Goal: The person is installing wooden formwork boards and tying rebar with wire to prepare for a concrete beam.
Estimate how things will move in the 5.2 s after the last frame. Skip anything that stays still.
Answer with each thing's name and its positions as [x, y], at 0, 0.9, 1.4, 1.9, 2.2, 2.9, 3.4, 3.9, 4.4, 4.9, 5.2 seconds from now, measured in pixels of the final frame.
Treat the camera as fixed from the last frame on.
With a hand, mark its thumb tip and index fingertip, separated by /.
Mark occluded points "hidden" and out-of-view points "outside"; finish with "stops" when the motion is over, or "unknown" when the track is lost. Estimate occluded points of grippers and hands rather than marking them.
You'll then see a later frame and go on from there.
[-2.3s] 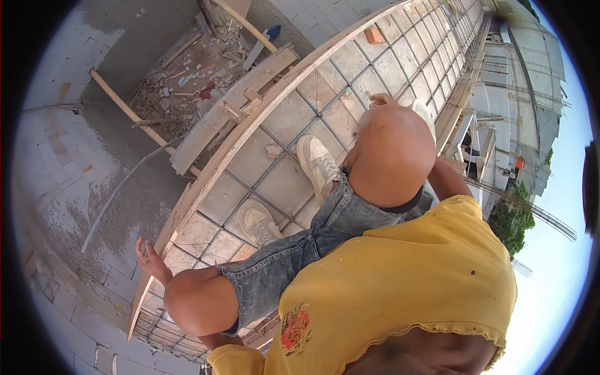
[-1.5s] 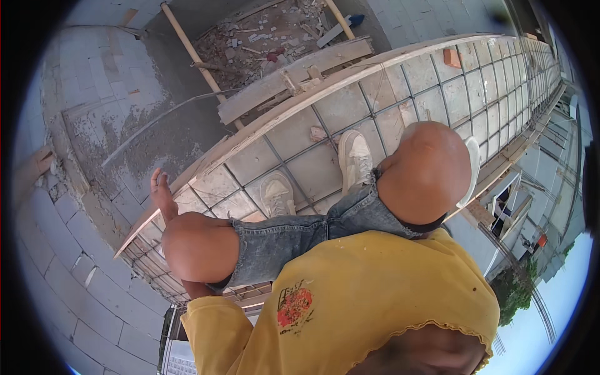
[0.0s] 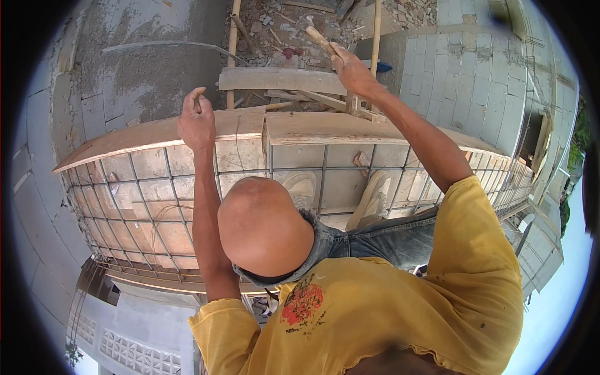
claw hammer with wooden handle: [320, 39] [306, 103] [313, 35] [301, 105] [316, 100] [306, 102] [476, 185] hidden hidden hidden hidden
left hand: [202, 100]/[202, 92] [203, 99]/[202, 90] [201, 97]/[201, 89] [198, 107]/[198, 98] [209, 95]/[209, 86] [200, 105]/[199, 97] [208, 100]/[208, 88] [308, 102]/[313, 88] [284, 140]/[273, 135] [321, 140]/[308, 141] [309, 162]/[307, 157]
right hand: [330, 67]/[327, 53] [329, 93]/[325, 83] [327, 47]/[325, 38] [323, 105]/[318, 97] [336, 112]/[331, 98] [328, 109]/[324, 102] [459, 212]/[459, 207] [411, 215]/[416, 203] [372, 143]/[349, 116] [339, 134]/[332, 120] [348, 135]/[339, 119]

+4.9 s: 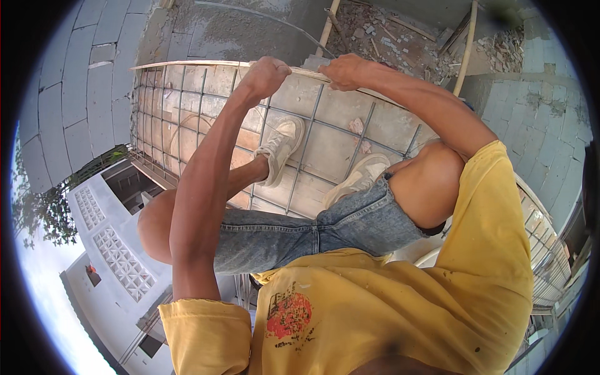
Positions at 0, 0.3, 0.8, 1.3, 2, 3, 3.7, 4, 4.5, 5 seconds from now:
short piece of thin tie wire: hidden hidden hidden [289, 122] [296, 107] [290, 108] [304, 114] [306, 116] [307, 116] [313, 115]
left hand: [289, 67]/[287, 73] [281, 89]/[289, 91] [279, 114]/[286, 119] [283, 124]/[285, 127] [296, 122]/[295, 121] [281, 108]/[278, 99] [294, 116]/[298, 116] [299, 116]/[301, 113] [302, 119]/[305, 118] [305, 116]/[310, 116]
right hand: [331, 85]/[329, 73] [343, 91]/[340, 76] [302, 122]/[294, 105] [290, 102]/[291, 102] [294, 92]/[296, 90] [308, 109]/[299, 107] [313, 111]/[305, 109] [315, 113]/[309, 114] [316, 111]/[311, 113] [315, 110]/[314, 108]

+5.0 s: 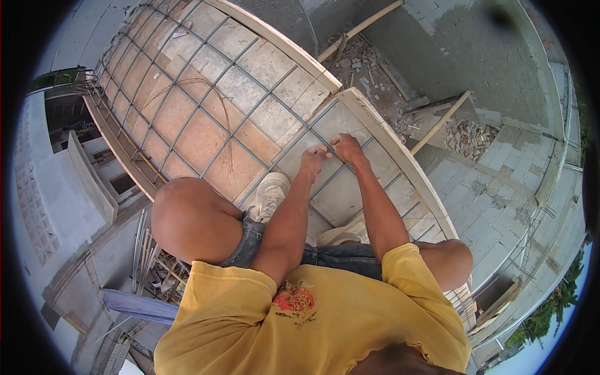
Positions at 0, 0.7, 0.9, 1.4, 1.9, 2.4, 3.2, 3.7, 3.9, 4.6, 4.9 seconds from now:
short piece of thin tie wire: [331, 148] [341, 143] [344, 143] [337, 139] hidden hidden hidden hidden hidden [338, 134] [342, 136]
left hand: [325, 147]/[327, 147] [324, 144]/[328, 150] [320, 151]/[323, 156] [302, 140]/[312, 151] [308, 138]/[313, 151] [300, 146]/[305, 150] [302, 146]/[305, 150] [330, 129]/[324, 143] [338, 123]/[330, 136] [346, 123]/[336, 125] [325, 149]/[327, 142]
right hand: [336, 145]/[333, 142] [347, 130]/[351, 133] [350, 135]/[352, 137] [346, 128]/[348, 130] [401, 140]/[412, 123] [388, 137]/[394, 129] [379, 134]/[386, 118] [387, 146]/[397, 132] [341, 173]/[350, 159] [324, 144]/[330, 139] [329, 143]/[335, 141]

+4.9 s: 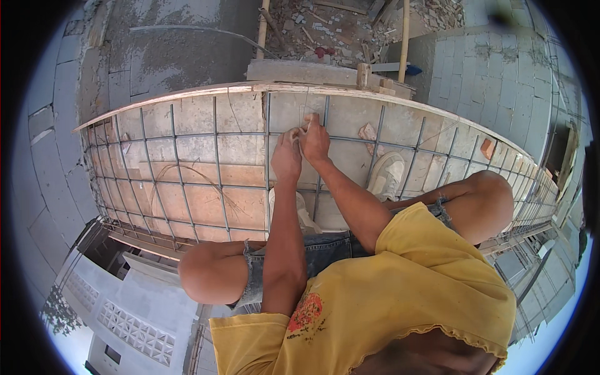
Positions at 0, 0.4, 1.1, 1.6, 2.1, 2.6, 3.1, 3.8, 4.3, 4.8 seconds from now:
short piece of thin tie wire: [305, 112] [299, 118] [303, 130] [306, 129] [303, 133] [305, 134] [309, 121] [301, 115] [301, 132] [309, 128]
left hand: [297, 138]/[295, 130] [285, 146]/[281, 138] [306, 140]/[301, 130] [301, 131]/[302, 126] [300, 132]/[303, 133] [298, 132]/[303, 135] [301, 132]/[299, 130] [296, 120]/[293, 113] [293, 135]/[296, 133] [305, 132]/[306, 124]
right hand: [299, 127]/[305, 120] [295, 132]/[301, 125] [309, 134]/[306, 132] [305, 138]/[305, 127] [308, 136]/[307, 126] [310, 135]/[313, 124] [310, 118]/[309, 109] [308, 111]/[308, 114] [304, 135]/[305, 123] [310, 131]/[308, 127]

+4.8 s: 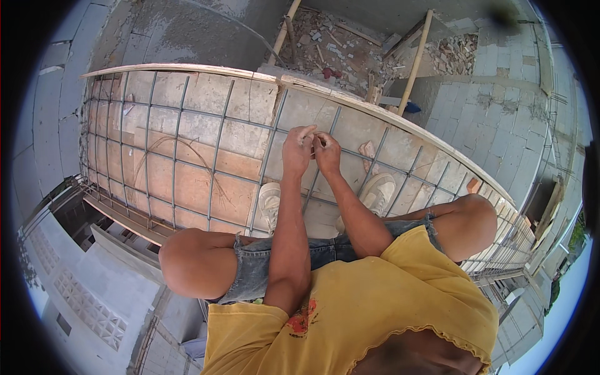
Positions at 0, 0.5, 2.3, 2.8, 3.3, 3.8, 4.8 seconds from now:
short piece of thin tie wire: [314, 134] [305, 130] [296, 130] [307, 128] [301, 120] [295, 123] [316, 129]
left hand: [310, 136]/[313, 129] [303, 126]/[301, 122] [292, 130]/[296, 131] [311, 133]/[299, 120] [303, 122]/[302, 112] [296, 124]/[292, 121] [313, 123]/[313, 119]
right hand: [313, 137]/[312, 134] [304, 132]/[304, 126] [297, 133]/[304, 130] [307, 131]/[309, 128] [296, 129]/[299, 125] [291, 132]/[297, 128] [314, 126]/[321, 127]

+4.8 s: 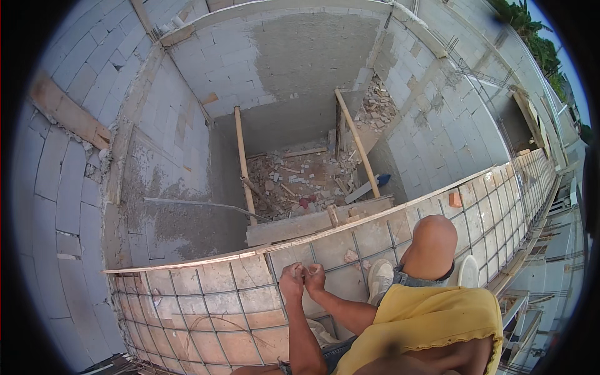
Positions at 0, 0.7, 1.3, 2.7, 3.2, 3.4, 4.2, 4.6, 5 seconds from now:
short piece of thin tie wire: [304, 269] [296, 267] [293, 270] [301, 256] [299, 258] [298, 260] [299, 265] hidden hidden
left hand: [298, 268]/[296, 264] [293, 268]/[293, 265] [284, 267]/[281, 262] [300, 259]/[296, 255] [296, 257]/[294, 254] [296, 258]/[294, 256] [296, 262]/[295, 260] [233, 287]/[226, 281] [220, 326]/[218, 331]
right hand: [302, 267]/[309, 264] [292, 271]/[297, 268] [299, 266]/[297, 264] [296, 257]/[296, 257] [300, 262]/[298, 257] [301, 261]/[299, 258] [297, 274]/[298, 265] [307, 262]/[313, 240] [369, 237]/[360, 207]

